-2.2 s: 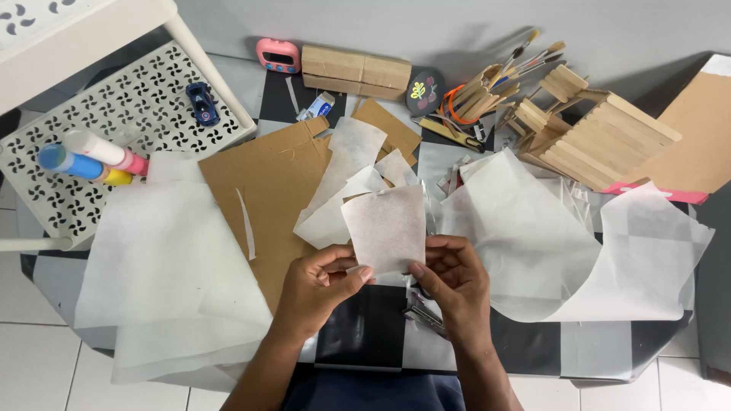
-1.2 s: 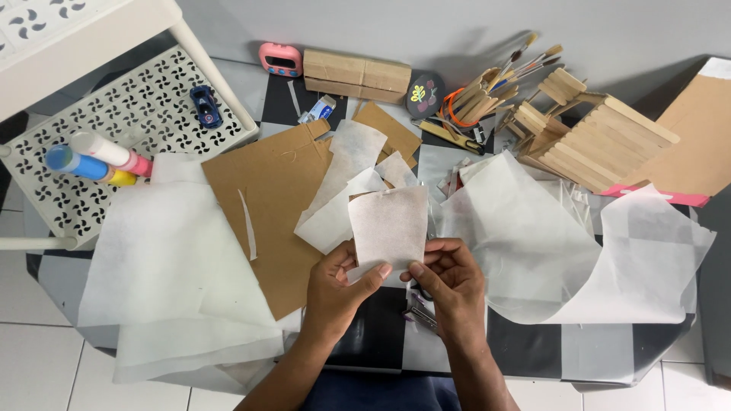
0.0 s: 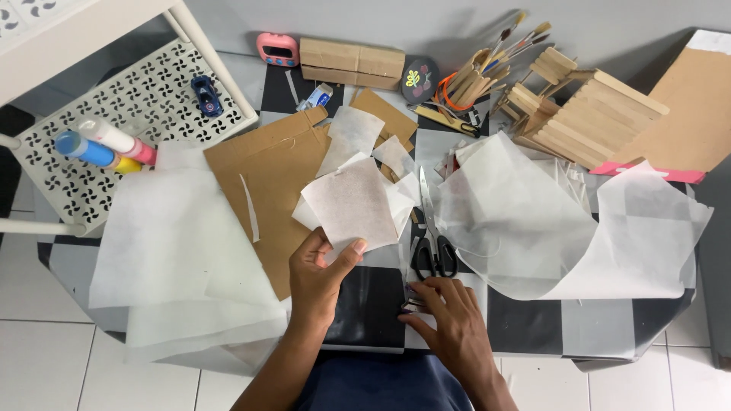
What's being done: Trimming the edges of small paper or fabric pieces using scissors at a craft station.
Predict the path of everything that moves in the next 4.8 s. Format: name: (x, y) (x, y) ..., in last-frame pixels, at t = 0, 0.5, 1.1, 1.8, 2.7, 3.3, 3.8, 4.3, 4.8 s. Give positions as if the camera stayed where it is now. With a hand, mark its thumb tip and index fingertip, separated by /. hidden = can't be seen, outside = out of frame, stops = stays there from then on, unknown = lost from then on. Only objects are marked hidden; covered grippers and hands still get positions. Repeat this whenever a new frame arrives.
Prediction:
small white paper piece with brown backing: (351, 208) (365, 220) (387, 227) (378, 230) (377, 236) (373, 222) (372, 228) (373, 232) (378, 225)
small purple stapler: (416, 305) (418, 281) (399, 259) (392, 260) (392, 258) (400, 253) (411, 254) (409, 254) (400, 255)
left hand: (361, 243)/(355, 237) (376, 254)/(371, 236) (391, 256)/(383, 240) (387, 257)/(385, 249) (380, 253)/(382, 242) (371, 249)/(367, 231) (372, 256)/(370, 241) (372, 257)/(369, 251) (369, 250)/(355, 263)
right hand: (400, 316)/(412, 286) (411, 294)/(416, 264) (397, 271)/(398, 248) (393, 273)/(395, 254) (394, 269)/(394, 241) (406, 264)/(399, 247) (416, 270)/(417, 247) (416, 266)/(418, 249) (403, 267)/(403, 257)

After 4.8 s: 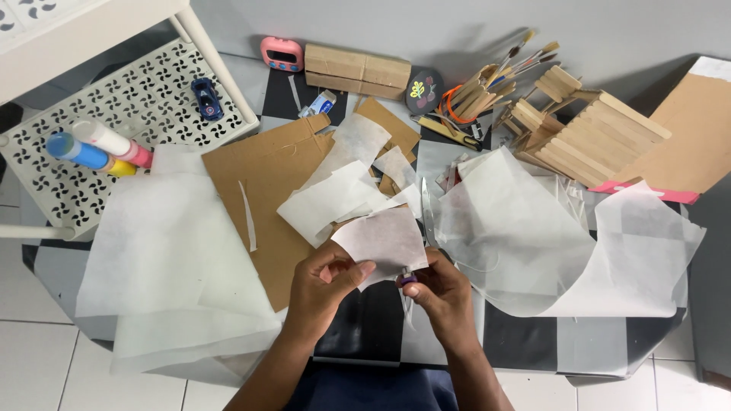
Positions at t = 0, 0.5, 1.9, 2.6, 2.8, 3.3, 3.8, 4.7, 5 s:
small white paper piece with brown backing: (382, 241) (386, 248) (347, 213) (360, 221) (354, 219) (374, 225) (364, 222) (354, 230) (354, 231)
small purple stapler: (407, 279) (380, 291) (435, 258) (410, 249) (387, 263) (390, 256) (391, 254) (385, 259) (386, 259)
left hand: (372, 266)/(356, 279) (379, 269)/(365, 282) (344, 251)/(341, 235) (362, 253)/(362, 239) (362, 245)/(358, 238) (371, 250)/(375, 253) (359, 251)/(361, 235) (353, 253)/(353, 255) (353, 252)/(354, 256)
right hand: (406, 285)/(405, 273) (377, 301)/(379, 270) (449, 260)/(429, 240) (406, 262)/(403, 246) (390, 274)/(388, 259) (388, 261)/(385, 253) stops

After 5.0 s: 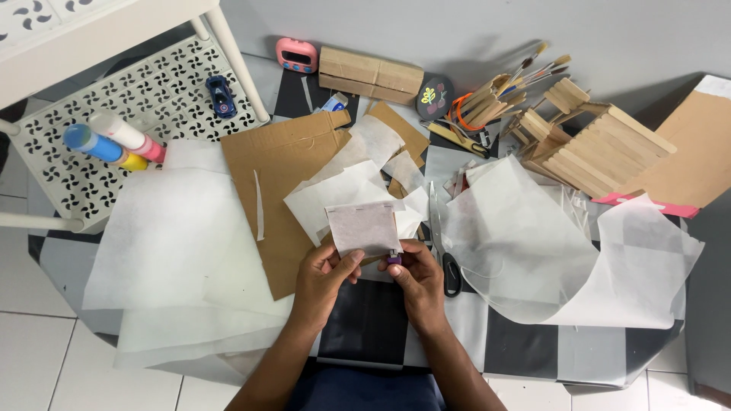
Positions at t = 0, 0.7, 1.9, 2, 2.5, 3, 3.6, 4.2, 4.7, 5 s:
small purple stapler: (393, 259) (394, 258) (396, 251) (396, 249) (393, 252) (385, 261) (368, 270) (368, 271) (373, 266) (370, 266)
right hand: (392, 266)/(396, 249) (392, 265)/(396, 250) (397, 256)/(397, 247) (397, 255)/(396, 247) (392, 259)/(394, 246) (385, 266)/(386, 251) (366, 279)/(373, 265) (364, 280)/(371, 267) (369, 272)/(374, 267) (367, 275)/(372, 263)

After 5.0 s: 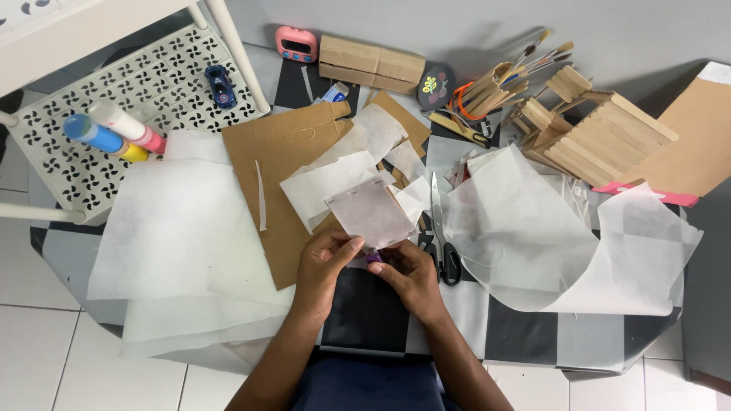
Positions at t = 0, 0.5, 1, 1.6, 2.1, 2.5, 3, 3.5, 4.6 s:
small white paper piece with brown backing: (370, 213) (350, 200) (359, 210) (382, 230) (389, 241) (386, 228) (389, 229) (392, 230) (395, 233)
small purple stapler: (372, 256) (382, 278) (381, 276) (414, 252) (403, 264) (396, 259) (399, 261) (405, 262) (404, 255)
left hand: (363, 237)/(362, 239) (354, 235)/(354, 226) (358, 237)/(361, 224) (349, 249)/(348, 258) (355, 248)/(358, 256) (375, 256)/(372, 241) (366, 250)/(375, 252) (368, 251)/(373, 266) (373, 249)/(344, 277)
right hand: (369, 265)/(374, 253) (370, 282)/(377, 257) (367, 279)/(377, 255) (413, 266)/(409, 237) (401, 272)/(403, 264) (394, 268)/(398, 262) (397, 271)/(403, 256) (402, 271)/(407, 259) (401, 260)/(403, 261)

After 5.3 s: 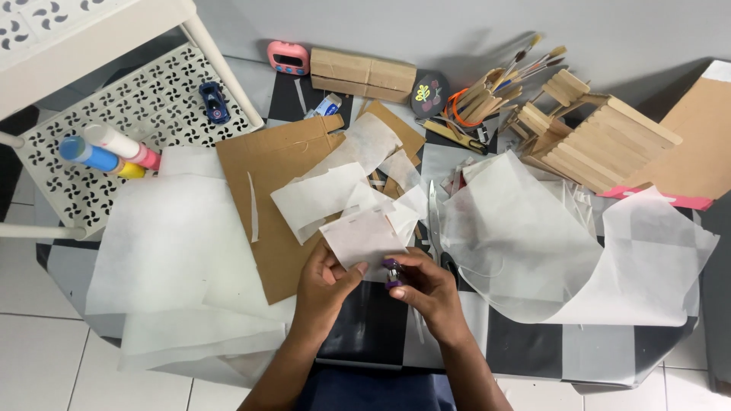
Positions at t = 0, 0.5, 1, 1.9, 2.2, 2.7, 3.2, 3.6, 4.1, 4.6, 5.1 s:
small white paper piece with brown backing: (362, 237) (358, 223) (362, 218) (377, 224) (376, 224) (377, 225) (378, 225) (378, 227) (377, 230) (372, 231) (325, 216)
small purple stapler: (393, 274) (421, 250) (381, 255) (385, 254) (384, 254) (383, 255) (381, 255) (381, 256) (381, 256) (374, 255) (356, 284)
left hand: (368, 259)/(354, 247) (342, 248)/(335, 244) (355, 246)/(355, 230) (352, 246)/(355, 247) (350, 247)/(354, 244) (350, 250)/(355, 244) (351, 252)/(355, 246) (350, 253)/(355, 248) (349, 251)/(355, 248) (358, 252)/(356, 245) (317, 243)/(318, 221)
right hand: (391, 289)/(392, 261) (419, 265)/(418, 240) (383, 267)/(380, 249) (388, 260)/(381, 250) (388, 262)/(383, 251) (390, 261)/(385, 255) (389, 262)/(384, 254) (390, 261)/(386, 253) (388, 261)/(383, 255) (384, 261)/(380, 252) (359, 286)/(367, 262)

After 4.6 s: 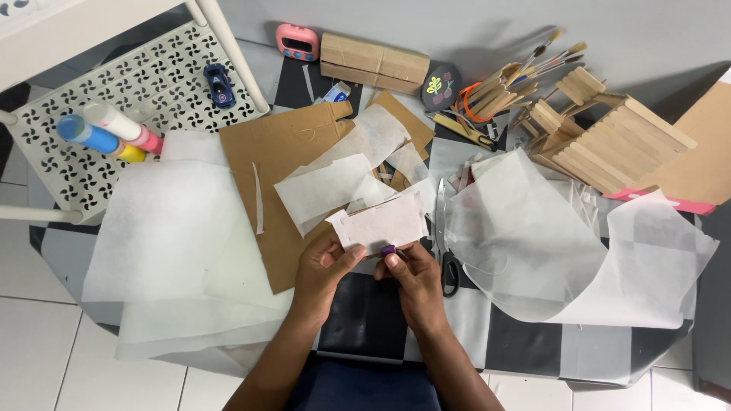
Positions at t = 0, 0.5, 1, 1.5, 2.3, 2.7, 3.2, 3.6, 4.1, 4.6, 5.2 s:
small white paper piece with brown backing: (380, 225) (334, 208) (384, 242) (338, 222) (353, 219) (356, 223) (358, 226) (359, 229) (368, 235) (375, 240) (377, 242)
small purple stapler: (388, 250) (373, 280) (390, 284) (390, 284) (390, 284) (390, 284) (390, 284) (390, 284) hidden hidden hidden
black-handled scissors: (441, 244) (441, 244) (441, 244) (442, 247) (444, 275) (412, 282) (407, 273) (406, 272) (412, 275) (418, 274) (420, 273)
left hand: (365, 246)/(363, 239) (325, 235)/(326, 213) (372, 269)/(367, 238) (350, 247)/(353, 260) (357, 248)/(349, 234) (359, 251)/(349, 243) (361, 254)/(351, 245) (362, 256)/(354, 247) (370, 261)/(361, 258) (376, 266)/(366, 259) (377, 267)/(368, 264)
right hand: (390, 256)/(385, 247) (365, 280)/(373, 256) (406, 260)/(412, 273) (427, 278)/(447, 253) (424, 316)/(420, 257) (385, 329)/(390, 267) (378, 323)/(391, 267) (371, 317)/(392, 270) (377, 314)/(396, 265) (379, 312)/(396, 267) (383, 308)/(398, 264)

